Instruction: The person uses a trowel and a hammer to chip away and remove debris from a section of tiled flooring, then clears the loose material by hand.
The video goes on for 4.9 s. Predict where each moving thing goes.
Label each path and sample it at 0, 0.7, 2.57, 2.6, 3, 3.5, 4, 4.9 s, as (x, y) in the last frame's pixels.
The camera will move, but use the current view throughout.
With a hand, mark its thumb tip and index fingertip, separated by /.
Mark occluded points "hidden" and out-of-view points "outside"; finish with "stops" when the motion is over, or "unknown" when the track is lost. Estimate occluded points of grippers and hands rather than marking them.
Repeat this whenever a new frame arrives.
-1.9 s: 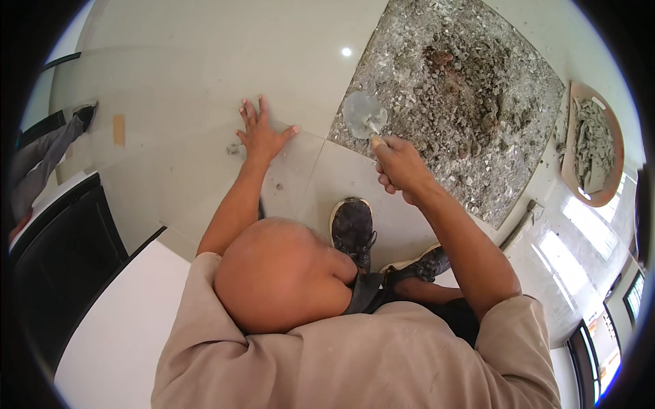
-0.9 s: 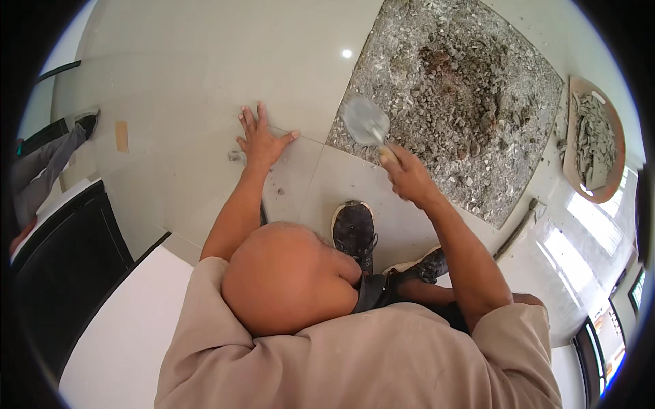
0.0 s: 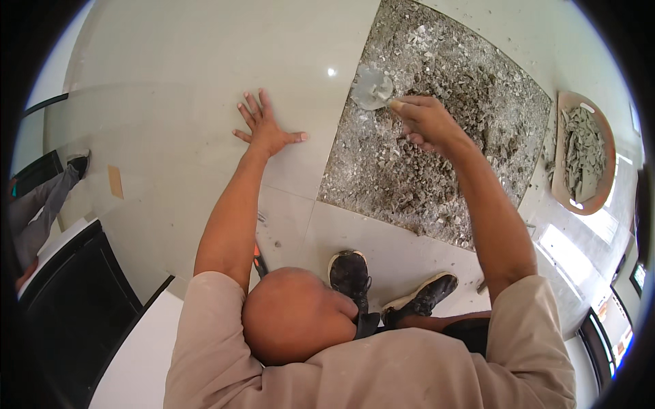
trowel with wooden handle: (382, 96) (371, 98) (370, 83) (370, 84) (370, 107) (379, 60) (383, 57) (362, 100)
right hand: (399, 107)/(396, 117) (379, 116)/(379, 134) (370, 101)/(378, 121) (372, 100)/(379, 120) (379, 127)/(380, 151) (383, 72)/(385, 94) (387, 73)/(389, 93) (368, 105)/(372, 125)

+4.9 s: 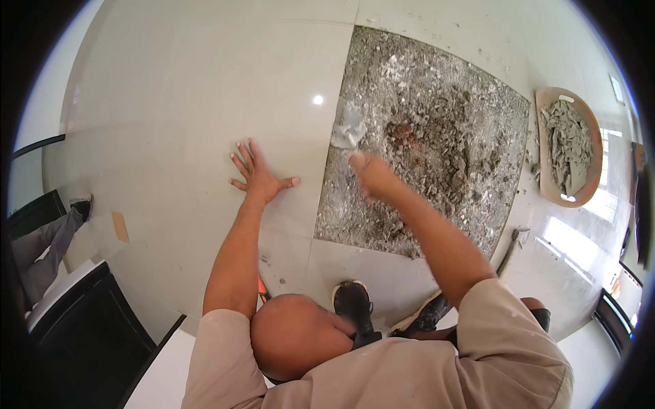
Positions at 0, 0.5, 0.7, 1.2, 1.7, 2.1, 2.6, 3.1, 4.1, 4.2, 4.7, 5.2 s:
trowel with wooden handle: (350, 138) (356, 146) (356, 142) (361, 147) (353, 124) (356, 125) (383, 91) (373, 88) (375, 81) (374, 79) (399, 124) (462, 101)
right hand: (356, 143)/(362, 161) (356, 158)/(360, 173) (355, 164)/(364, 173) (365, 168)/(369, 190) (357, 136)/(352, 151) (360, 141)/(358, 158) (395, 104)/(393, 121) (384, 100)/(381, 112) (381, 91)/(378, 101) (382, 87)/(379, 98) (406, 138)/(403, 154) (453, 122)/(463, 125)

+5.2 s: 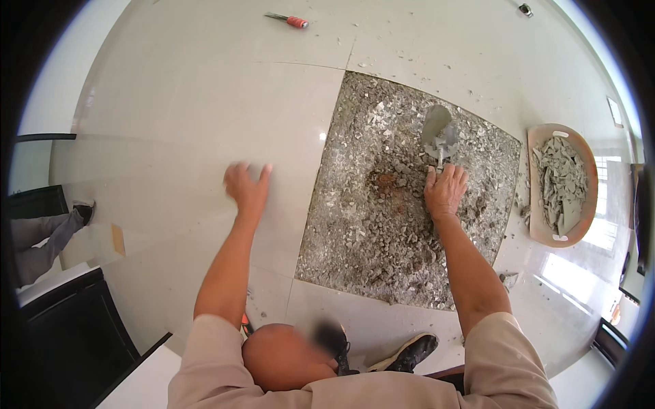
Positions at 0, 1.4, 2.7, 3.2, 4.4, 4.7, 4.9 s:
trowel with wooden handle: (440, 146) (440, 142) (445, 140) (446, 142) (444, 149) (436, 182) (465, 241)
left hand: (270, 170)/(244, 158) (316, 77)/(316, 68) (265, 262)/(226, 257) (182, 209)/(161, 222) (249, 244)/(232, 229) (235, 245)/(211, 244) (237, 248)/(210, 247)
right hand: (430, 168)/(441, 170) (430, 172)/(440, 172) (443, 155)/(460, 148) (445, 158)/(463, 152) (439, 167)/(450, 165) (429, 194)/(439, 199) (431, 234)/(439, 237)

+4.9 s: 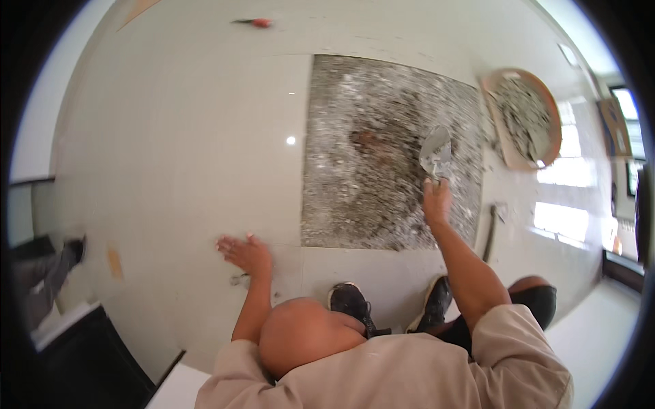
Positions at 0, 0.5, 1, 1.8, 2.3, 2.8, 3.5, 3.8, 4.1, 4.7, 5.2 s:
grey chipping hammer: (492, 231) (492, 231) (489, 233) (349, 143) (330, 152) (318, 161) (324, 221) (298, 227) (329, 237) (321, 297) (373, 311)
left hand: (235, 241)/(209, 246) (260, 249)/(222, 246) (268, 243)/(224, 233) (272, 245)/(225, 227) (271, 245)/(224, 226) (266, 243)/(218, 225) (273, 242)/(220, 227) unknown
right hand: (407, 179)/(416, 181) (466, 211)/(477, 212) (478, 215)/(484, 220) (356, 138)/(370, 145) (350, 148)/(361, 156) (341, 155)/(353, 165) (351, 196)/(358, 197) (342, 201)/(350, 207) (353, 201)/(367, 218) (342, 256)/(353, 247) (373, 257)/(379, 244)

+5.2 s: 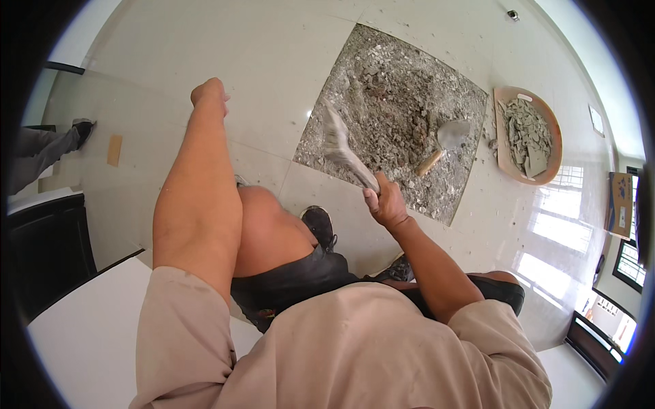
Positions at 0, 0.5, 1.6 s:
grey chipping hammer: (354, 164) (367, 163) (373, 160)
left hand: (216, 84)/(213, 88) (213, 82)/(211, 87) (225, 71)/(222, 75)
right hand: (362, 182)/(371, 178) (374, 187)/(379, 189) (381, 181)/(387, 181)

